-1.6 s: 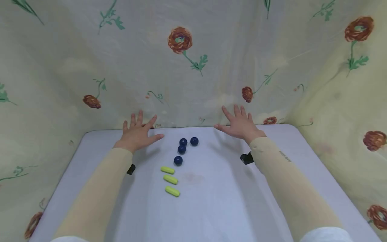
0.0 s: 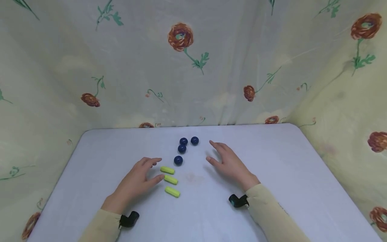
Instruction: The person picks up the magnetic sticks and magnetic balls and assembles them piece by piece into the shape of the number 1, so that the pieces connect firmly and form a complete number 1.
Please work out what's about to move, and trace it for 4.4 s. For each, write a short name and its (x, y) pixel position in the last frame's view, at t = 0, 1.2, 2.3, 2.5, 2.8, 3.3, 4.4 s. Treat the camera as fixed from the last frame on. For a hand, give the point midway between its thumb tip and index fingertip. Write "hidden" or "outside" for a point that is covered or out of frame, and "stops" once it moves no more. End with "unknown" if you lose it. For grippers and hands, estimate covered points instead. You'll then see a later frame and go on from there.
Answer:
dark blue magnetic ball: (178, 161) (178, 161) (179, 160) (180, 161) (188, 160) (202, 163) (207, 164)
left hand: (169, 165) (178, 187) stops
right hand: (211, 148) (197, 153) (181, 159) (183, 158) (191, 157) (203, 160) (210, 160)

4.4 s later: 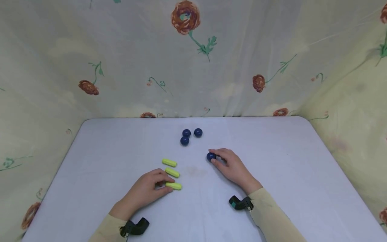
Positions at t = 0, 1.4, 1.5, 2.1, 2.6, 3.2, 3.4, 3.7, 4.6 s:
yellow-green magnetic stick: (174, 186) (202, 179) (203, 178) (202, 168) (201, 167) (201, 166) (201, 166) (203, 167) (206, 168)
left hand: (179, 182) (206, 177) (207, 176) (207, 167) (206, 166) (206, 166) (206, 166) (207, 167) (209, 168)

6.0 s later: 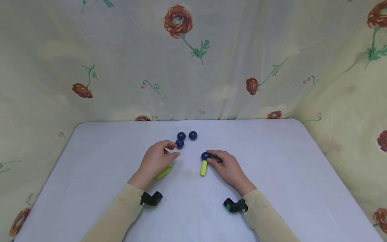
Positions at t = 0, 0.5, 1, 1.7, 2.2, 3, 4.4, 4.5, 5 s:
dark blue magnetic ball: (180, 143) (180, 143) (180, 144) (177, 144) (175, 146) (174, 150) (185, 171) (186, 174) (193, 181)
left hand: (183, 149) (181, 143) (183, 141) (182, 143) (180, 145) (182, 148) (193, 168) (194, 170) (199, 178)

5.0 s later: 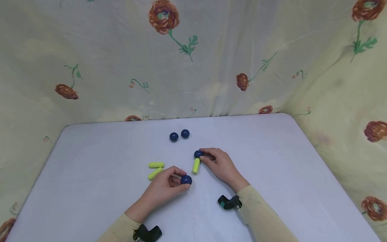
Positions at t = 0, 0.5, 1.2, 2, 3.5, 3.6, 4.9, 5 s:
dark blue magnetic ball: (186, 180) (187, 181) (188, 180) (191, 177) (190, 174) stops
left hand: (193, 176) (193, 177) (194, 177) (197, 173) (196, 171) (196, 171) (163, 169) (162, 169)

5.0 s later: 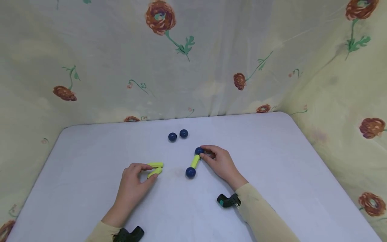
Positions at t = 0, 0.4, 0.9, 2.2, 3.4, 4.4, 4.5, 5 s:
yellow-green magnetic stick: (155, 173) (154, 173) (155, 173) (169, 180) (183, 180) stops
left hand: (161, 169) (161, 170) (161, 171) (177, 176) (188, 177) stops
right hand: (204, 149) (204, 148) (204, 148) (204, 148) (204, 148) (206, 150) (205, 152) (196, 165)

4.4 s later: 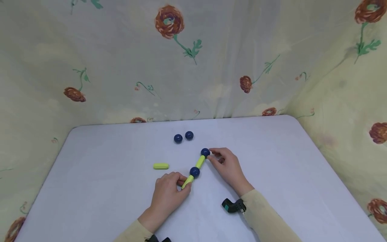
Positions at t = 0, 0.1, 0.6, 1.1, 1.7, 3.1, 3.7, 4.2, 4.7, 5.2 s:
dark blue magnetic ball: (178, 138) (178, 138) (178, 138) (178, 138) (178, 138) (178, 138) (178, 138) (177, 139) (174, 139) (167, 145)
left hand: (193, 179) (193, 179) (193, 178) (193, 179) (193, 178) (178, 141) (184, 136) (183, 137) (180, 138) (175, 143)
right hand: (211, 152) (210, 154) (201, 167) stops

